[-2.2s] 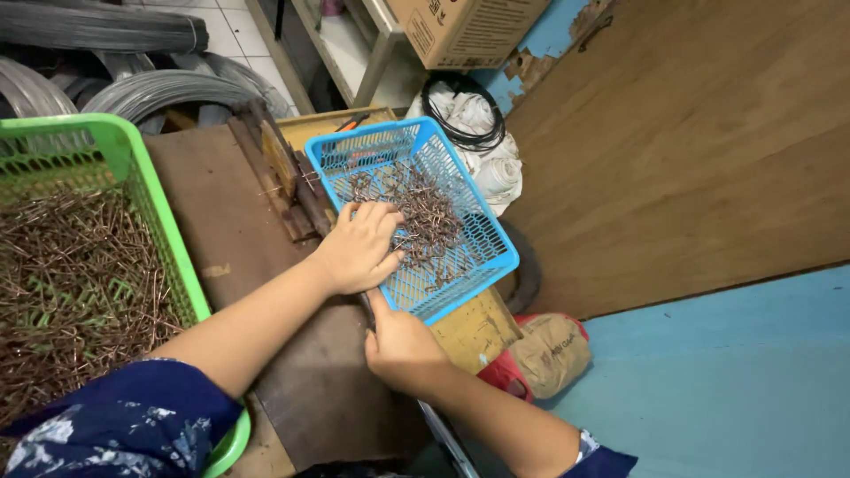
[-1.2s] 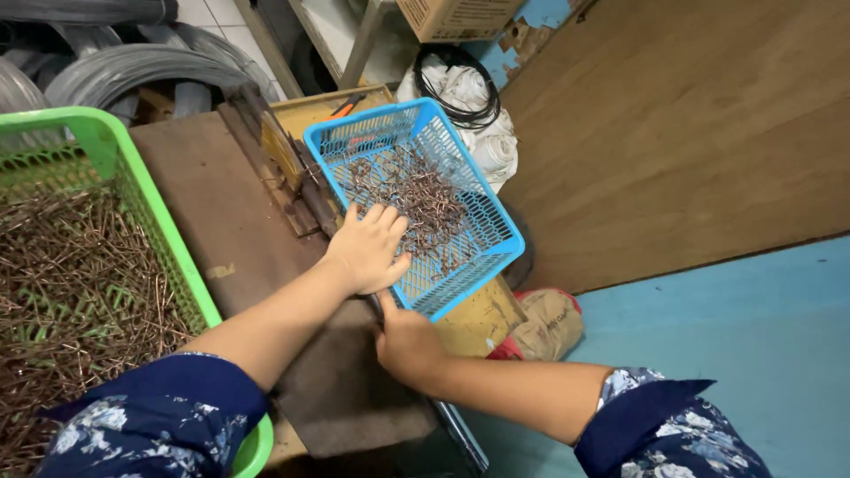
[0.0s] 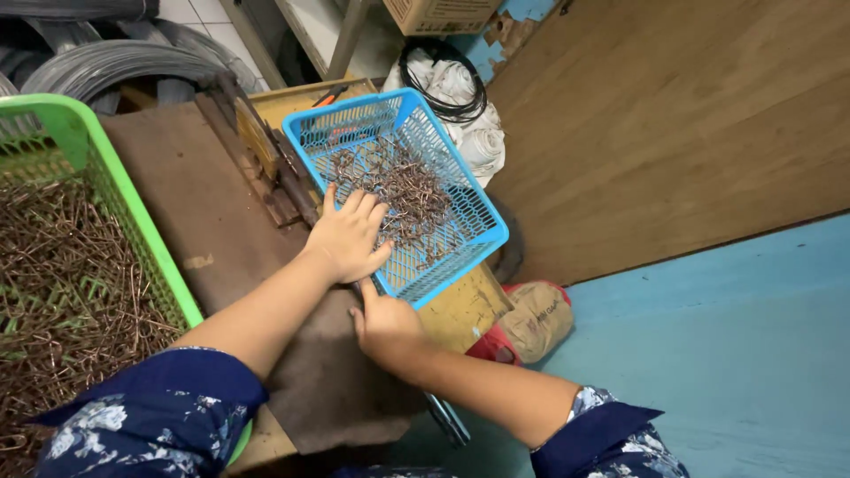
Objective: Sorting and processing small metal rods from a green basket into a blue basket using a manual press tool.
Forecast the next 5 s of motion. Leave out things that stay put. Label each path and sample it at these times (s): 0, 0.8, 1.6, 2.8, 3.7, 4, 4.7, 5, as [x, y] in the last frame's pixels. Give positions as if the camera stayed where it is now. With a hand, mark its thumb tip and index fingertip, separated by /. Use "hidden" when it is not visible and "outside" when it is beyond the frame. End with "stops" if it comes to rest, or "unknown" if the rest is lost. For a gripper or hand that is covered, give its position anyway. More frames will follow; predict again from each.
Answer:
long metal press lever: [355, 283] [352, 287] [337, 265] [357, 212] [337, 261] [338, 268] [341, 262] [344, 257]
bent copper rod: [264, 165] [264, 165] hidden [258, 179] [289, 189] hidden hidden hidden
left hand: [390, 247]/[381, 208] [386, 243]/[381, 205] [274, 184]/[277, 171] [229, 183]/[232, 185] [265, 186]/[257, 212] [263, 231]/[281, 181] [129, 271]/[54, 211] [163, 302]/[124, 267]
right hand: [354, 314]/[365, 283] [358, 317]/[359, 279] [346, 320]/[344, 265] [384, 259]/[359, 189] [353, 310]/[348, 253] [353, 313]/[344, 261] [359, 305]/[353, 250] [362, 300]/[356, 246]

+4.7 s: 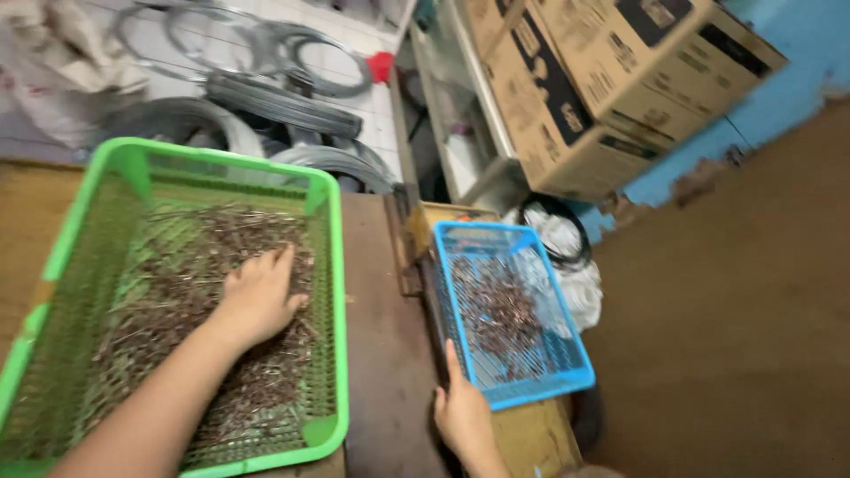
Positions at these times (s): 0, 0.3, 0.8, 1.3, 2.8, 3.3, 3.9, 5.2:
long metal press lever: [441, 351] [445, 347] [447, 353] [449, 358] [449, 360] [448, 359] [444, 358] [481, 338]
bent copper rod: hidden hidden hidden hidden hidden [260, 295] [276, 281] [381, 270]
left hand: [302, 299]/[284, 245] [308, 331]/[293, 297] [298, 332]/[289, 299] [275, 315]/[286, 308] [264, 303]/[272, 297] [263, 263]/[262, 263] [283, 282]/[289, 265] [371, 263]/[371, 272]
right hand: [443, 396]/[455, 344] [446, 392]/[458, 341] [448, 393]/[462, 344] [449, 398]/[462, 346] [445, 399]/[463, 351] [445, 397]/[463, 351] [442, 397]/[459, 348] [490, 389]/[488, 330]

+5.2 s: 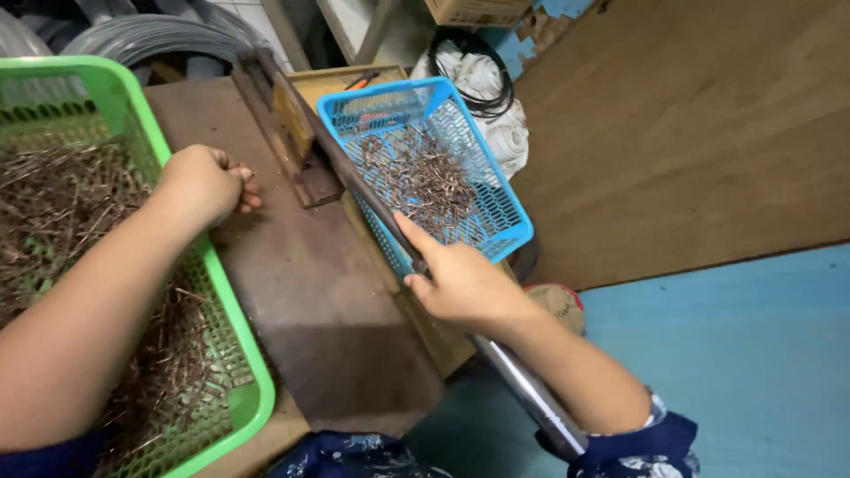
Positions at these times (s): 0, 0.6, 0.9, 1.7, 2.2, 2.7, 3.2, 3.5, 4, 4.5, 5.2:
long metal press lever: [394, 230] [397, 226] [395, 230] [385, 254] [384, 256] [383, 257] [378, 255] [382, 265] [385, 275] stops
bent copper rod: [252, 177] [271, 158] [278, 160] [308, 145] [313, 146] [311, 147] [303, 152] stops
left hand: [242, 170]/[247, 181] [241, 164]/[249, 175] [259, 161]/[258, 161] [282, 158]/[283, 165] [281, 154]/[284, 153] [282, 158]/[285, 160] [292, 138]/[242, 96] [433, 230]/[420, 185] [431, 235]/[416, 194] [423, 231]/[416, 194] [424, 234]/[417, 193]
right hand: [417, 283]/[402, 218] [421, 283]/[403, 216] [417, 288]/[400, 219] [400, 308]/[397, 244] [398, 310]/[396, 249] [396, 309]/[394, 248] [391, 305]/[390, 245] [385, 302]/[390, 264] [384, 307]/[393, 263] [380, 305]/[391, 265] [377, 307]/[390, 267]

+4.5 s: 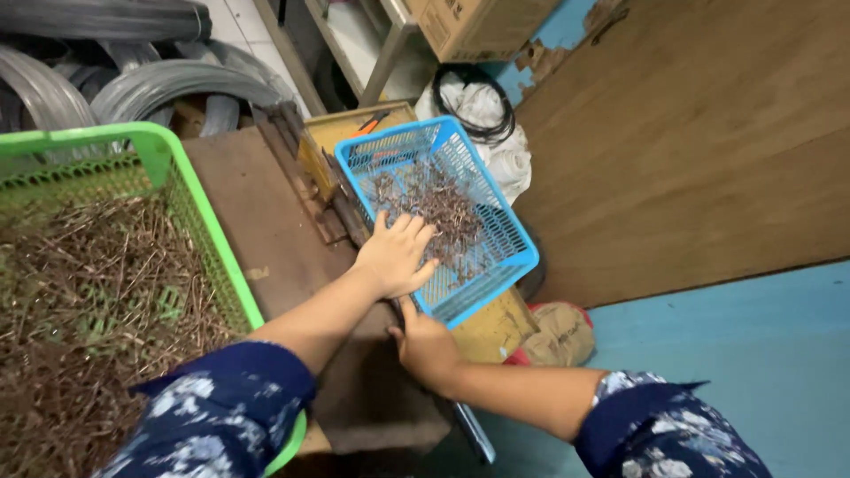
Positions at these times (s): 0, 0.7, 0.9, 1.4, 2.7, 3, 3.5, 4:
long metal press lever: [394, 305] [396, 303] [397, 302] [391, 291] [392, 290] [391, 293] [419, 267] [410, 267]
bent copper rod: [316, 199] [316, 199] [316, 199] [316, 199] [317, 202] [320, 206] [315, 209] [334, 237]
left hand: [435, 261]/[428, 226] [436, 263]/[429, 225] [438, 262]/[429, 226] [302, 214]/[282, 199] [308, 215]/[303, 188] [307, 210]/[302, 200] [302, 206]/[302, 208] [319, 232]/[315, 233]
right hand: [396, 330]/[405, 292] [393, 333]/[405, 294] [395, 332]/[404, 290] [404, 332]/[405, 281] [399, 337]/[400, 283] [398, 344]/[396, 284] [434, 314]/[421, 254] [426, 322]/[416, 257]

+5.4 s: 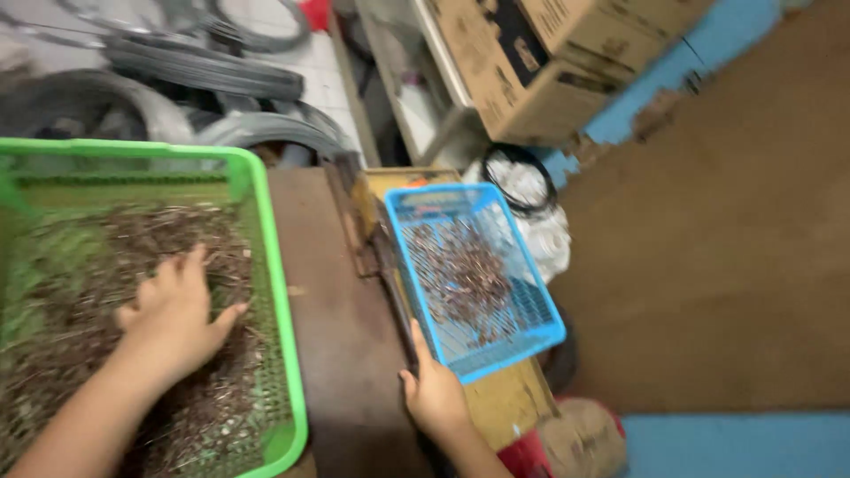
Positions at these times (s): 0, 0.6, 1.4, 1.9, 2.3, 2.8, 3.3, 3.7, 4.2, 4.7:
long metal press lever: [405, 332] [418, 319] [416, 325] [415, 325] [415, 327] [414, 327] [415, 328] [415, 329] [417, 328] [409, 327]
bent copper rod: hidden hidden hidden hidden [228, 277] [248, 285] [214, 278] [231, 294] [246, 288] [249, 313]
left hand: [238, 309]/[193, 247] [242, 306]/[202, 256] [261, 334]/[249, 294] [255, 323]/[255, 306] [240, 278]/[250, 266] [232, 316]/[262, 259] [220, 268]/[239, 281] [230, 291]/[233, 275] [250, 297]/[247, 294] [262, 310]/[263, 301]
right hand: [407, 378]/[420, 323] [420, 362]/[431, 310] [420, 369]/[428, 315] [415, 368]/[425, 314] [415, 369]/[425, 316] [414, 368]/[425, 315] [413, 367]/[426, 316] [413, 368]/[424, 315] [415, 369]/[427, 316] [402, 363]/[414, 312]

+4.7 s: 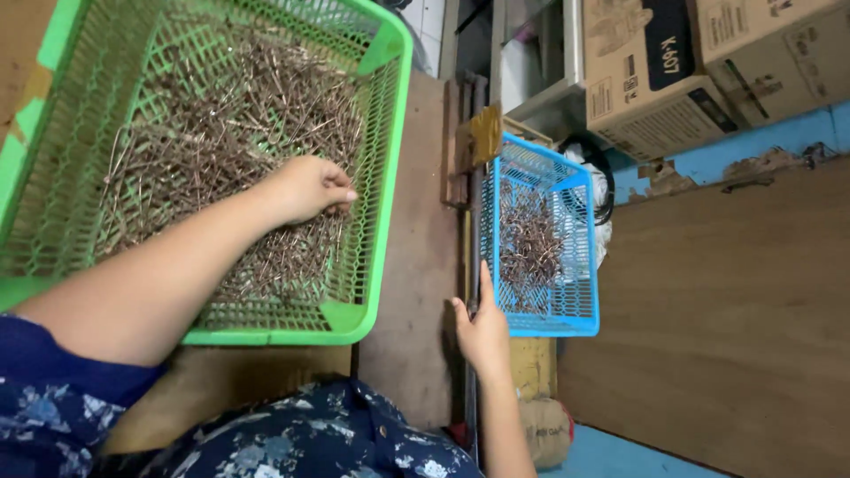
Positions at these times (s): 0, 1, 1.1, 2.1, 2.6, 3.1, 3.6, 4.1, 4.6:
long metal press lever: [473, 276] [494, 279] [514, 272] [511, 283] [489, 287] [476, 294] [480, 295] [474, 299] [473, 299]
bent copper rod: [353, 195] [452, 179] [466, 170] [482, 180] [492, 181] stops
left hand: [350, 198]/[349, 190] [409, 190]/[411, 196] [423, 178]/[423, 182] [447, 173]/[449, 174] [442, 158]/[439, 122] [531, 280]/[536, 246] [520, 280]/[517, 251] [518, 280]/[523, 250] [530, 288]/[531, 253]
right hand: [454, 305]/[483, 264] [481, 322]/[505, 268] [498, 318]/[518, 259] [505, 339]/[524, 276] [479, 335]/[507, 282] [467, 326]/[488, 295] [470, 326]/[494, 287] [458, 326]/[486, 293] [459, 323]/[485, 296]

